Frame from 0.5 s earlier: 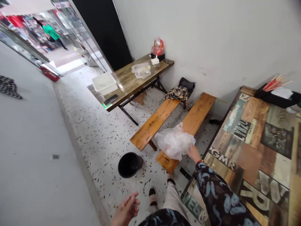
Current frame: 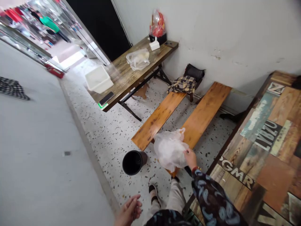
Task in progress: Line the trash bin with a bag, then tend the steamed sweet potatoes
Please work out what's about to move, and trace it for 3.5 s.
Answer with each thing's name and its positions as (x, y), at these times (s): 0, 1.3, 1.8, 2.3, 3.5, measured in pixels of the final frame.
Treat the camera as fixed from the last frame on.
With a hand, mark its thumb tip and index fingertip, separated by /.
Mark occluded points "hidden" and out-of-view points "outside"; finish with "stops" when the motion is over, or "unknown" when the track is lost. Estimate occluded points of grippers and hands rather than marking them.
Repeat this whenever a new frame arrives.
large translucent plastic bag: (170, 149) hidden outside outside hidden
left hand: (137, 196)/(140, 197) outside outside outside/(89, 215) outside

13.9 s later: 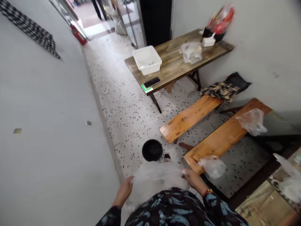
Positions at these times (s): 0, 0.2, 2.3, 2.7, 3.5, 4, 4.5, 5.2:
black round trash bin: (152, 151) (152, 151) (161, 159) (151, 161) (144, 144) (147, 137) (134, 137) (137, 143)
large translucent plastic bag: (156, 179) (156, 172) (156, 149) (145, 150) (110, 166) (105, 176) (89, 176) (85, 183)
left hand: (133, 182)/(138, 177) (131, 177)/(136, 171) (150, 149)/(151, 148) (135, 149)/(137, 148) (72, 150)/(87, 150) (54, 195)/(57, 165) (38, 159)/(56, 162) outside
right hand: (185, 174)/(181, 177) (179, 167)/(174, 163) (162, 144)/(164, 143) (155, 146)/(155, 147) (141, 149)/(149, 150) (151, 149)/(157, 150) (129, 152)/(139, 153) (119, 157)/(131, 158)

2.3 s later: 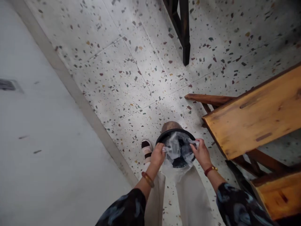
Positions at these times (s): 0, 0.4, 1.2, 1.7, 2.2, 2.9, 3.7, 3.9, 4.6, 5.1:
black round trash bin: (175, 146) (162, 155) hidden hidden hidden hidden hidden hidden hidden hidden
large translucent plastic bag: (179, 151) (160, 180) hidden hidden hidden hidden hidden hidden hidden hidden
left hand: (164, 149)/(166, 147) (131, 176)/(134, 165) unknown
right hand: (193, 143)/(195, 138) (189, 172)/(186, 167) unknown

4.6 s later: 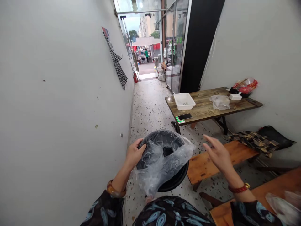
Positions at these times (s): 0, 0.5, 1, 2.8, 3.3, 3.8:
black round trash bin: (163, 160) (164, 153) (167, 146) (204, 186) (204, 182) (200, 174)
large translucent plastic bag: (162, 163) (166, 159) (169, 150) (204, 186) (199, 182) (201, 175)
left hand: (146, 144)/(147, 140) (147, 142)/(146, 137) (151, 144)/(150, 141) (187, 170)/(185, 159) (188, 168)/(183, 158) (185, 160)/(180, 152)
right hand: (203, 145)/(201, 136) (186, 195)/(177, 188) (192, 167)/(189, 161) unknown

